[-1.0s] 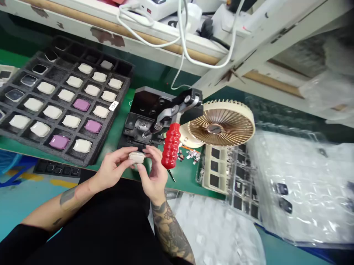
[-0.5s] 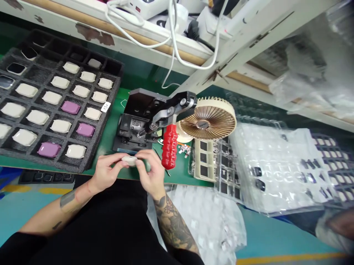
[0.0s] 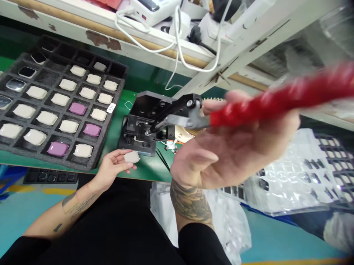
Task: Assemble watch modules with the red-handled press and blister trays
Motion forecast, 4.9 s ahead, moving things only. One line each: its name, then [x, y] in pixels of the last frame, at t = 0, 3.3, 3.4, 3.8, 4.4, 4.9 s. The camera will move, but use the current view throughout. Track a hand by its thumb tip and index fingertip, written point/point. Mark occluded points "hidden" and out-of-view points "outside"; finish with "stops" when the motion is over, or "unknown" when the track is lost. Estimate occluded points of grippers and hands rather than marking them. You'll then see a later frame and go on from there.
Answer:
red press handle: [279, 99] [176, 149] stops
black tweezers: [163, 160] [174, 171] [181, 171] [169, 171] [159, 163] [171, 164]
cream watch module: hidden hidden [115, 166] [140, 158] stops
right hand: [206, 149]/[216, 110] [173, 169]/[171, 160] [170, 165]/[168, 159] [153, 164]/[153, 161] [150, 159]/[149, 157] [153, 159]/[151, 159]

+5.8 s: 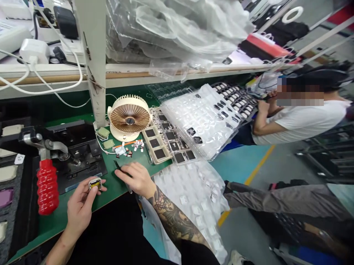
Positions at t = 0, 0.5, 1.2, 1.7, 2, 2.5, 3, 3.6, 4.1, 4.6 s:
cream watch module: [95, 184] [97, 184] [97, 185] [98, 185] [99, 184] [97, 184] [90, 193] [92, 192] [97, 188] [96, 184]
left hand: [97, 187]/[97, 178] [97, 187]/[97, 177] [99, 187]/[97, 176] [100, 187]/[98, 178] [99, 188]/[98, 180] [97, 187]/[99, 182] [101, 188]/[104, 185] [99, 190]/[98, 197] [105, 192]/[97, 184] [103, 188]/[92, 172]
right hand: [123, 177]/[115, 177] [160, 140]/[156, 139] [147, 122]/[145, 121] [155, 122]/[150, 120] [155, 123]/[151, 123] [140, 155]/[139, 159] [103, 182]/[97, 186] [100, 196]/[88, 189] [164, 197]/[163, 187] [187, 203]/[187, 196]

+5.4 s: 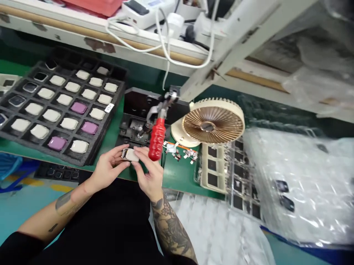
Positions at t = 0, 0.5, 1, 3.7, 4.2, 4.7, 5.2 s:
black tweezers: hidden hidden hidden hidden hidden [171, 174] [142, 180]
cream watch module: [51, 65] [51, 65] [51, 65] hidden hidden [108, 156] [140, 154]
left hand: [130, 163]/[130, 145] [129, 157]/[134, 150] [128, 160]/[131, 151] [59, 68]/[60, 65] unknown
right hand: [135, 162]/[133, 152] [134, 157]/[132, 153] [145, 145]/[156, 133] unknown

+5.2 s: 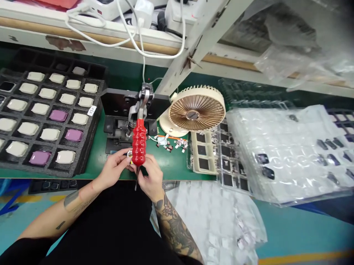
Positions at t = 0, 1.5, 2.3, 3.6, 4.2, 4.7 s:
black tweezers: [137, 179] [157, 171] [159, 173] [167, 175] [252, 191] [196, 172]
cream watch module: [130, 155] [131, 157] [129, 158] [128, 155] [131, 159] [132, 163]
left hand: [132, 158]/[134, 150] [134, 159]/[134, 152] [133, 158]/[133, 152] [132, 158]/[131, 149] [133, 159]/[132, 150] [136, 164]/[134, 163]
right hand: [136, 165]/[131, 159] [140, 163]/[139, 160] [142, 164]/[140, 162] [150, 169]/[148, 164] [233, 186]/[228, 186] [197, 164]/[195, 156]

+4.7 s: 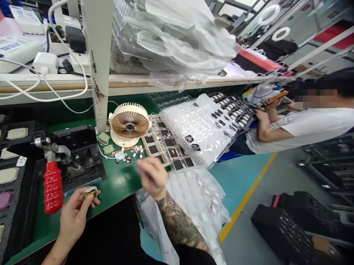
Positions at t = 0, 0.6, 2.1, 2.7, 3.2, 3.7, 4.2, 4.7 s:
black tweezers: [148, 172] [119, 174] stops
cream watch module: [91, 193] [91, 191] [85, 194] [86, 194] [89, 195] [87, 194] [96, 194] [72, 194]
cream watch back cover: hidden hidden hidden hidden hidden hidden [179, 195] [76, 193]
left hand: [94, 193]/[94, 191] [93, 192]/[91, 186] [92, 192]/[95, 183] [87, 192]/[91, 186] [96, 197]/[90, 191] [99, 197]/[91, 182] [101, 196]/[95, 186] [70, 199]/[74, 186]
right hand: [142, 166]/[135, 161] [150, 136]/[149, 134] [99, 186]/[94, 186] [90, 201]/[83, 191] [95, 209]/[94, 195] [204, 213]/[210, 214] [184, 199]/[181, 192] [84, 196]/[73, 192]

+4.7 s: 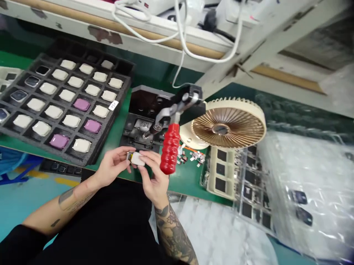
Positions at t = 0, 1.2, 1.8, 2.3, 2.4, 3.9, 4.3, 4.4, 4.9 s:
red press handle: [170, 149] [210, 178] [214, 44] [214, 44] [214, 44] hidden [165, 149] stops
black tweezers: [168, 166] [168, 166] [168, 166] [168, 166] [168, 166] [168, 166] [168, 166] [170, 169] [176, 181]
cream watch module: hidden hidden hidden [153, 160] [155, 161] [30, 45] [49, 53] [49, 53] hidden
cream watch module: [134, 158] [130, 162] [131, 171] hidden hidden hidden hidden hidden hidden
cream watch module: [43, 70] [43, 70] [43, 70] [43, 70] [43, 70] [43, 70] [62, 95] [71, 106] [111, 158]
cream watch back cover: [138, 159] [130, 162] [131, 171] hidden hidden hidden hidden hidden hidden
left hand: [133, 160]/[136, 151] [132, 168]/[132, 157] [129, 178]/[132, 166] [136, 145]/[141, 143] [135, 145]/[142, 143] [52, 60]/[53, 55] unknown
right hand: [141, 165]/[138, 157] [180, 166]/[184, 111] [143, 147]/[135, 137] [156, 168]/[154, 153] [158, 169]/[157, 154] unknown

